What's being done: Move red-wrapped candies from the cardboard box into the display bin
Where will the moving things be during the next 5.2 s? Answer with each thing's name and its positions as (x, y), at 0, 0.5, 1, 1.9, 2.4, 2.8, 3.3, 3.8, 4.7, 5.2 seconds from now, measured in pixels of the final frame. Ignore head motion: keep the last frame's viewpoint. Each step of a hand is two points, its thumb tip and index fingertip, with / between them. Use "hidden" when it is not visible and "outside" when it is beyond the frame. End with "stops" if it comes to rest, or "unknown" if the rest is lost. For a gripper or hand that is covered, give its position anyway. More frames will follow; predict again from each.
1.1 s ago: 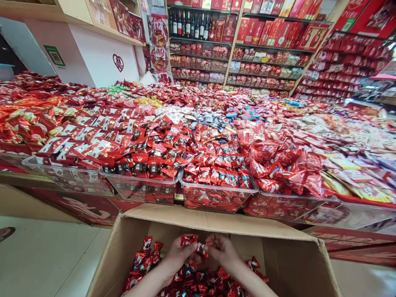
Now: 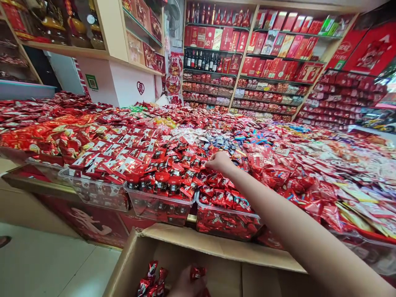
red-wrapped candy: (197, 272) (199, 274) (205, 278) (216, 286) (218, 290) outside (212, 241) (207, 195) (210, 192) (207, 189)
left hand: (210, 277)/(202, 279) (208, 280)/(202, 279) (215, 288)/(214, 284) (219, 283)/(223, 282) (221, 293)/(218, 273) (213, 276)/(219, 276) (215, 286)/(217, 287) outside outside outside
right hand: (208, 165)/(211, 167) (209, 165)/(212, 165) (219, 246)/(212, 250) (224, 289)/(221, 289) outside/(220, 289) outside (233, 201)/(242, 206) (208, 192)/(205, 191) (218, 193)/(214, 199) (212, 187)/(208, 191)

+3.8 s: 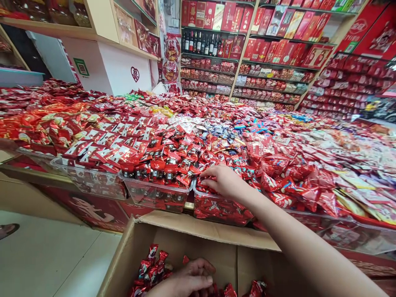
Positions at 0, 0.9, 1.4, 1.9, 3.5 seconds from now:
left hand: (214, 281)/(214, 275) (212, 296)/(215, 284) outside/(215, 287) (207, 296)/(209, 287) (201, 294)/(202, 288)
right hand: (203, 181)/(200, 179) (213, 181)/(209, 187) (207, 175)/(203, 179) (215, 182)/(212, 180) (218, 185)/(215, 183)

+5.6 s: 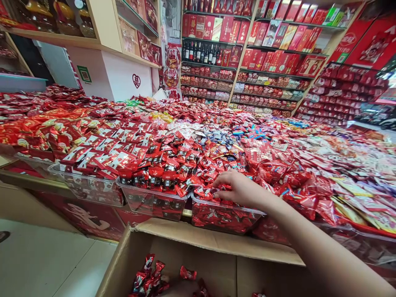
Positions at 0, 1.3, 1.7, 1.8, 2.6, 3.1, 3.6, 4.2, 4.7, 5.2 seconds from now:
red-wrapped candy: hidden hidden hidden hidden (205, 267) (207, 274) (204, 268) (251, 168) (240, 163) hidden
right hand: (216, 194)/(214, 190) (199, 257)/(193, 262) unknown

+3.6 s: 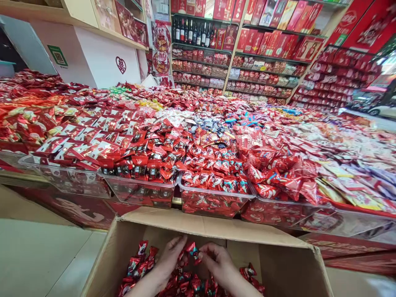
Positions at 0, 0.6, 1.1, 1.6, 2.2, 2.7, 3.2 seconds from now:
red-wrapped candy: (192, 252) (238, 155) (228, 151) hidden hidden hidden hidden
red-wrapped candy: hidden hidden hidden (215, 232) (211, 233) (206, 147) hidden
red-wrapped candy: hidden hidden hidden (199, 267) (180, 255) hidden hidden
left hand: (187, 237)/(188, 243) (187, 254)/(187, 245) (190, 260)/(189, 251) (218, 271)/(220, 265) (208, 248)/(198, 268) unknown
right hand: (198, 254)/(197, 260) (239, 153)/(238, 152) (230, 149)/(231, 152) (206, 218)/(207, 214) (211, 238)/(206, 224) (202, 149)/(206, 150) (190, 186)/(195, 192)

